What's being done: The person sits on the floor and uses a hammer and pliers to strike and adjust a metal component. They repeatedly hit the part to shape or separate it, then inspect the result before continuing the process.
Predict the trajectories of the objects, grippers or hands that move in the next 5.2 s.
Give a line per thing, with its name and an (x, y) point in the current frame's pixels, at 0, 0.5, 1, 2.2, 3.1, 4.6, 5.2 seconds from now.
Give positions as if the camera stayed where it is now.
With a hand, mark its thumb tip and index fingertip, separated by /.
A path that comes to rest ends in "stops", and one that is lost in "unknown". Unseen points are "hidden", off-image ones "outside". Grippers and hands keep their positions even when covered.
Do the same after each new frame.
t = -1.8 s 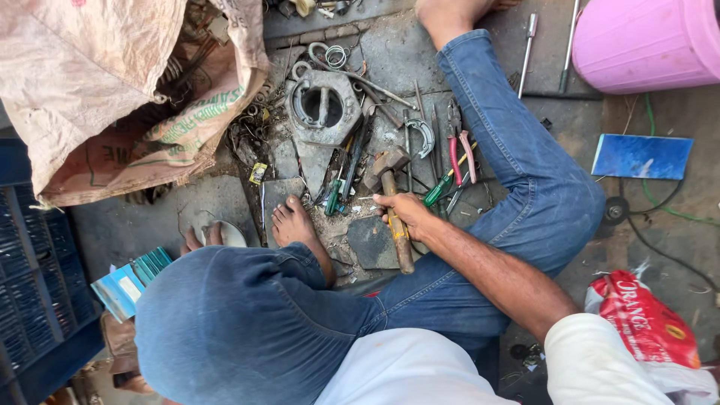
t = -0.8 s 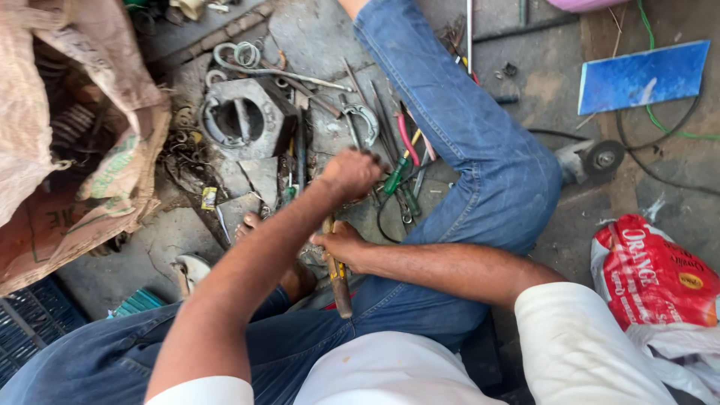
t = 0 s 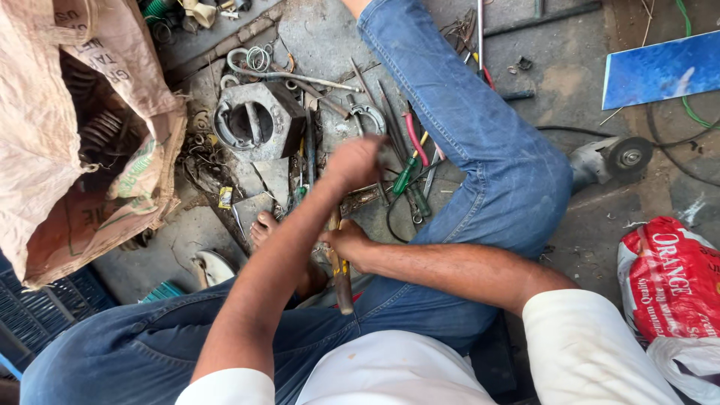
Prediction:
wooden-handled hammer: (340, 256) (348, 233) (348, 223) (355, 216) stops
long steel chisel: (311, 150) (312, 147) (312, 155) (244, 144) (239, 127) (192, 106) (198, 104)
left hand: (385, 164)/(388, 135) (313, 184)/(310, 187) (317, 187)/(301, 186) (250, 147)/(240, 143) (267, 129)/(254, 124) (210, 105)/(198, 106) (218, 104)/(204, 107)
right hand: (321, 238)/(327, 242) (332, 223)/(338, 232) (332, 208)/(335, 217) (340, 205)/(343, 208) stops

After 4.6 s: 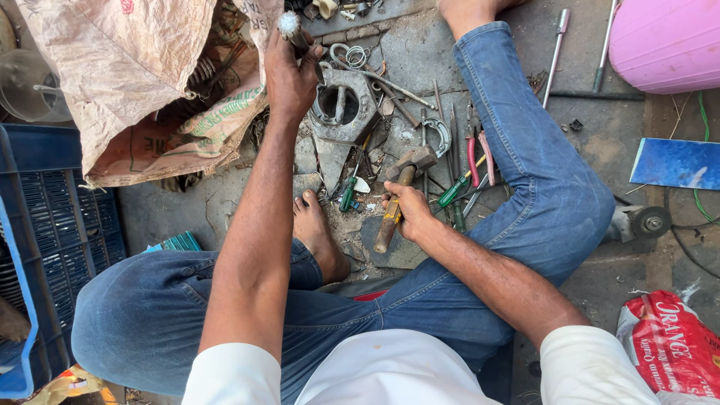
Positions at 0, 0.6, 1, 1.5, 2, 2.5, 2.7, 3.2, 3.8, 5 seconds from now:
wooden-handled hammer: (397, 197) (399, 197) (399, 198) (397, 199) (399, 204) (427, 126) (529, 28) (365, 76) (335, 69) outside
long steel chisel: (299, 43) (302, 44) (304, 45) (314, 48) (326, 51) (327, 57) (320, 51) (308, 64) (313, 70) (322, 54)
left hand: (319, 46)/(308, 43) (324, 49)/(310, 48) (326, 49)/(311, 48) (333, 55)/(318, 48) (337, 55)/(328, 41) (329, 48)/(327, 41) (324, 53)/(322, 44) (314, 65)/(307, 38) (322, 62)/(313, 40) (328, 54)/(325, 30)
right hand: (388, 183)/(387, 188) (389, 183)/(388, 188) (389, 184)/(389, 188) (388, 185)/(389, 189) (389, 190)/(390, 193) (425, 147)/(413, 155) (588, 71)/(488, 65) (373, 79)/(379, 109) (341, 55)/(353, 82) outside

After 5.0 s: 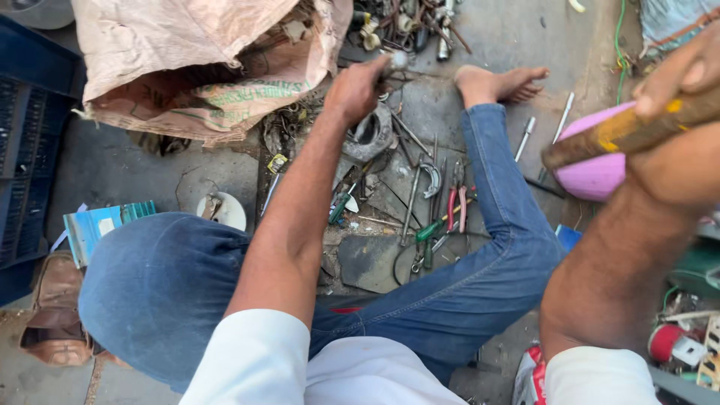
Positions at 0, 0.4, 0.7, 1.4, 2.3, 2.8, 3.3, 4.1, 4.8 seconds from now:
wooden-handled hammer: (658, 121) (476, 123) (657, 126) (610, 105) (498, 163) (511, 192) (486, 134) (541, 175) (518, 192)
long steel chisel: (379, 81) (377, 77) (378, 85) (379, 72) (364, 48) (376, 80) (384, 93) (383, 106) (311, 65)
left hand: (385, 83)/(390, 63) (381, 83)/(385, 66) (383, 85)/(387, 70) (395, 77)/(382, 62) (381, 54)/(369, 50) (389, 77)/(381, 67) (393, 88)/(390, 74) (390, 102)/(394, 90) (321, 71)/(322, 64)
right hand: (657, 85)/(604, 94) (461, 137)/(441, 154) (699, 38)/(623, 43) (622, 106)/(569, 100) (496, 174)/(468, 181) (484, 190)/(462, 196) (438, 135)/(436, 152) (456, 192)/(445, 193) (407, 207)/(403, 221)

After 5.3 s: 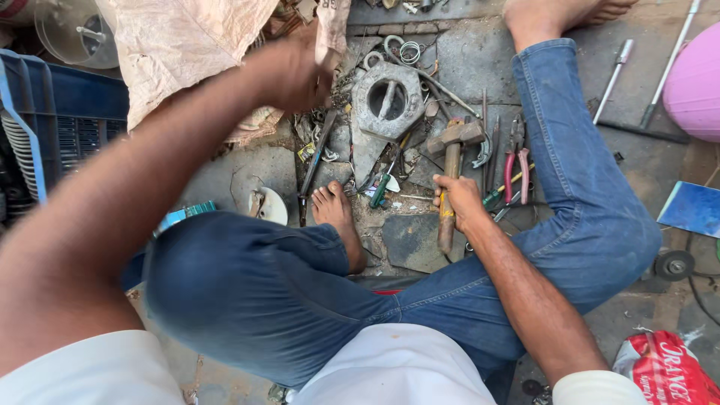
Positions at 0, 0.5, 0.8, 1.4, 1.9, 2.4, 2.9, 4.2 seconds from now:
wooden-handled hammer: (452, 180) (432, 134) (442, 127) (442, 203) (404, 233) stops
curved metal brake shoe: (339, 143) (339, 143) (332, 136) (368, 82) (407, 132) (415, 160) (467, 121) (434, 114)
left hand: (321, 91)/(318, 92) (332, 162)/(327, 148) (325, 139)/(329, 136) (352, 98)/(353, 65) (402, 138)/(411, 100) (392, 181)/(442, 194) (408, 164)/(460, 82) (395, 142)/(413, 87)
right hand: (437, 178)/(441, 182) (427, 185)/(432, 186) (427, 178)/(431, 182) (416, 197)/(424, 201) (410, 201)/(417, 203) (479, 166)/(416, 145) (506, 164)/(510, 114) (458, 120)/(448, 121)

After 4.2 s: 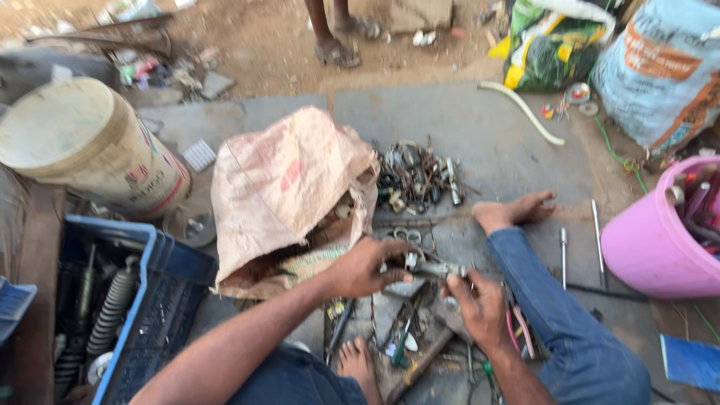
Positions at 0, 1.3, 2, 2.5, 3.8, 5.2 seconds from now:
curved metal brake shoe: (433, 269) (417, 290) (414, 293) (415, 295) (413, 294) (424, 285)
left hand: (410, 279)/(418, 250) (398, 294)/(405, 273) (398, 294)/(404, 274) (397, 295)/(405, 274) (396, 299)/(406, 283) (404, 273)/(409, 265)
right hand: (450, 275)/(446, 280) (423, 308)/(420, 306) (419, 309)/(418, 313) (419, 309)/(417, 315) (445, 297)/(410, 303) (438, 314)/(431, 291)

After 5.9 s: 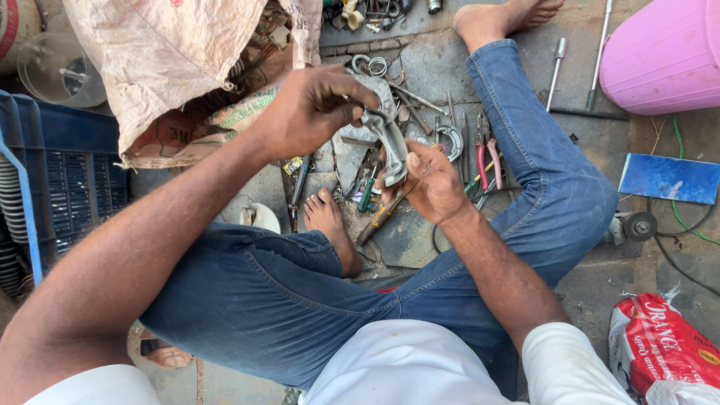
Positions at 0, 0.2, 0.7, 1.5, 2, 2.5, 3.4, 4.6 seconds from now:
long steel chisel: (302, 180) (302, 180) (302, 180) (302, 180) (302, 155) (278, 178) hidden (290, 194)
curved metal brake shoe: (390, 141) (389, 147) (399, 123) (409, 147) (418, 146) (456, 106) (323, 168) (370, 69)
pink-handled pliers: (487, 158) (487, 158) (487, 158) (487, 158) (487, 158) (487, 158) (487, 158) (402, 180)
left hand: (360, 117)/(373, 107) (362, 138)/(378, 116) (358, 124)/(363, 119) (271, 146)/(272, 143) (297, 185)/(287, 179) (328, 206)/(319, 195) (317, 163)/(322, 151) (375, 69)/(366, 38)
right hand: (419, 155)/(387, 155) (422, 146)/(386, 162) (432, 131)/(407, 140) (419, 145)/(423, 131) (424, 143)/(427, 131) (462, 101)/(474, 86) (414, 139)/(432, 125) (399, 197)/(385, 171)

